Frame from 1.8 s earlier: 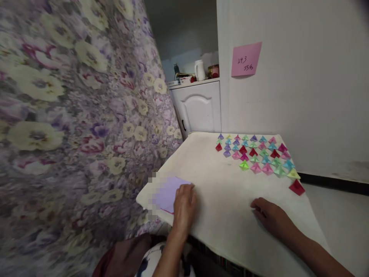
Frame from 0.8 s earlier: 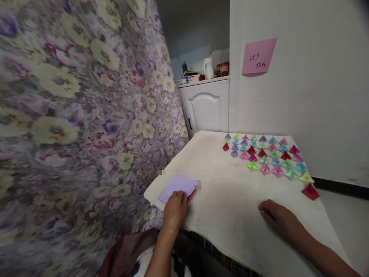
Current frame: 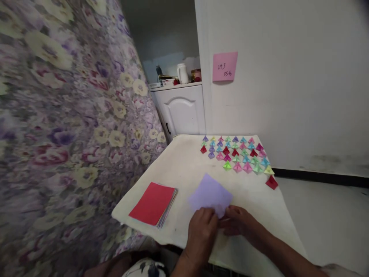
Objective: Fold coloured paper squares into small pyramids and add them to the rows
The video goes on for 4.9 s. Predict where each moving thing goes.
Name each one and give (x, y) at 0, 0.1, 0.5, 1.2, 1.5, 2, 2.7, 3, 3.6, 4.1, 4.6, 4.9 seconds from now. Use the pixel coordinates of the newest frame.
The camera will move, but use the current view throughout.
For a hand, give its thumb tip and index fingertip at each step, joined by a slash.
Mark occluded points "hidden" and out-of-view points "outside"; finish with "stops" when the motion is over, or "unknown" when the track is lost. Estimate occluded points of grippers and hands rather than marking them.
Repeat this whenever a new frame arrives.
purple paper square: (210, 195) (219, 200) (230, 192) (226, 195) (226, 207) (230, 215) (229, 219) (235, 231) (235, 242) (236, 231) (232, 238) (240, 239)
left hand: (216, 219)/(217, 222) (225, 224)/(225, 227) (221, 221)/(227, 218) (209, 200)/(197, 186) (219, 208)/(214, 193) (225, 207)/(223, 209) (216, 209)/(215, 211) (217, 230)/(216, 238) (218, 243)/(217, 227) (236, 253)/(242, 229) (223, 253)/(221, 229) (241, 258)/(234, 230)
right hand: (225, 209)/(221, 213) (227, 208)/(225, 213) (241, 196)/(233, 195) (239, 200)/(230, 198) (233, 206)/(229, 209) (231, 205)/(229, 205) (237, 223)/(228, 207) (247, 227)/(242, 217) (259, 232)/(255, 215) (228, 251)/(228, 223) (239, 258)/(242, 227) (247, 258)/(246, 230)

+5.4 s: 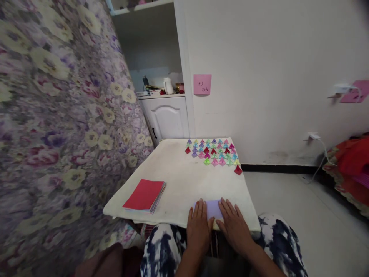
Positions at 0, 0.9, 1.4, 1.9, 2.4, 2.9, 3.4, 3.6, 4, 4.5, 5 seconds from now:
purple paper square: (213, 209) (209, 209) (212, 211) (211, 210) (210, 208) (210, 209) (211, 208) (211, 208) (212, 208) (212, 208) (205, 202)
left hand: (212, 218)/(208, 203) (204, 219)/(204, 204) (213, 222)/(207, 206) (206, 222)/(204, 206) (209, 225)/(210, 207) (210, 231)/(209, 209) (195, 239)/(200, 215) (201, 232)/(205, 215) (208, 229)/(211, 218) (211, 228)/(215, 218) (212, 211)/(211, 207)
right hand: (218, 221)/(219, 203) (210, 220)/(213, 202) (218, 222)/(217, 204) (215, 223)/(218, 203) (208, 224)/(210, 204) (214, 222)/(217, 203) (227, 219)/(225, 206) (234, 204)/(227, 198) (221, 201)/(220, 199) (223, 204)/(221, 199) (218, 199)/(218, 196)

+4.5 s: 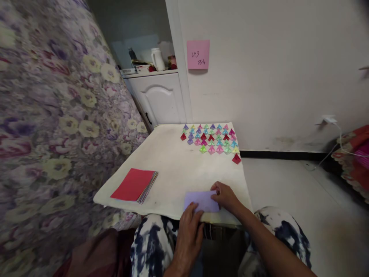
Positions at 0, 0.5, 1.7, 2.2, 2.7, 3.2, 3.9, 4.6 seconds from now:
purple paper square: (202, 202) (193, 198) (188, 162) (190, 170) (190, 169) (193, 170) stops
left hand: (199, 224)/(204, 213) (199, 209)/(200, 203) (193, 163)/(196, 163) (196, 170)/(197, 173) (198, 171)/(199, 177) (202, 172)/(203, 179) (202, 173)/(201, 184) (200, 173)/(199, 182)
right hand: (215, 196)/(213, 192) (208, 195)/(208, 191) (205, 169)/(199, 168) (205, 173)/(199, 172) (203, 173)/(202, 175) (204, 171)/(209, 174) (205, 170)/(207, 162) (211, 163)/(213, 161)

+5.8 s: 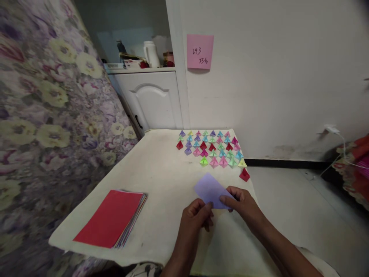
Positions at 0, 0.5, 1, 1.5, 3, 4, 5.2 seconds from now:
purple paper square: (213, 192) (207, 200) (207, 202) (211, 207) (213, 208) (210, 211) (211, 211)
left hand: (211, 204)/(211, 213) (198, 197)/(203, 197) (197, 198)/(193, 184) (200, 198)/(200, 189) (208, 204)/(214, 201) (205, 202)/(204, 210) (219, 221)/(216, 227)
right hand: (221, 198)/(224, 203) (217, 205)/(220, 209) (217, 207)/(221, 210) (216, 210)/(218, 213) (217, 210)/(221, 215) (215, 213)/(219, 215) (214, 207)/(218, 210)

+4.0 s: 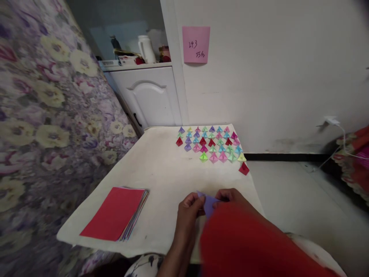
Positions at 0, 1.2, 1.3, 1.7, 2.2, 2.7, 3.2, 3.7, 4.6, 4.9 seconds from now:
purple paper square: (210, 204) (211, 204) (213, 202) (213, 202) (210, 208) (206, 206) (203, 201) stops
left hand: (204, 196)/(203, 203) (218, 213)/(216, 219) (218, 214)/(215, 222) (213, 212)/(212, 213) (215, 214)/(214, 213) (212, 211)/(213, 206) (208, 206)/(208, 200) stops
right hand: (214, 206)/(218, 208) (214, 200)/(217, 203) (215, 198)/(219, 201) (216, 199)/(219, 202) (213, 202)/(216, 205) (214, 200)/(213, 197) (216, 202)/(209, 197) (216, 203)/(208, 202) (215, 204)/(212, 203) (214, 203)/(214, 206)

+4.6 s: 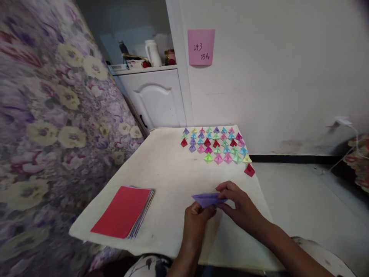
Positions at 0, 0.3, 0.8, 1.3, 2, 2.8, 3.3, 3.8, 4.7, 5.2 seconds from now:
purple paper square: (208, 200) (209, 200) (212, 201) (213, 201) (208, 209) (215, 232) (210, 217) (211, 206) (210, 205) (214, 201)
left hand: (216, 206)/(215, 199) (217, 207)/(216, 202) (218, 210)/(217, 207) (216, 209)/(220, 205) (217, 208)/(220, 210) (214, 223)/(215, 227) (205, 221)/(205, 217) (203, 208)/(201, 206) (211, 206)/(209, 210) (213, 208)/(212, 206)
right hand: (222, 204)/(219, 203) (221, 203)/(220, 206) (223, 207)/(222, 209) (223, 206)/(218, 205) (223, 214)/(218, 216) (220, 226)/(213, 230) (225, 225)/(221, 231) (223, 214)/(219, 217) (216, 212)/(211, 193) (217, 208)/(214, 194)

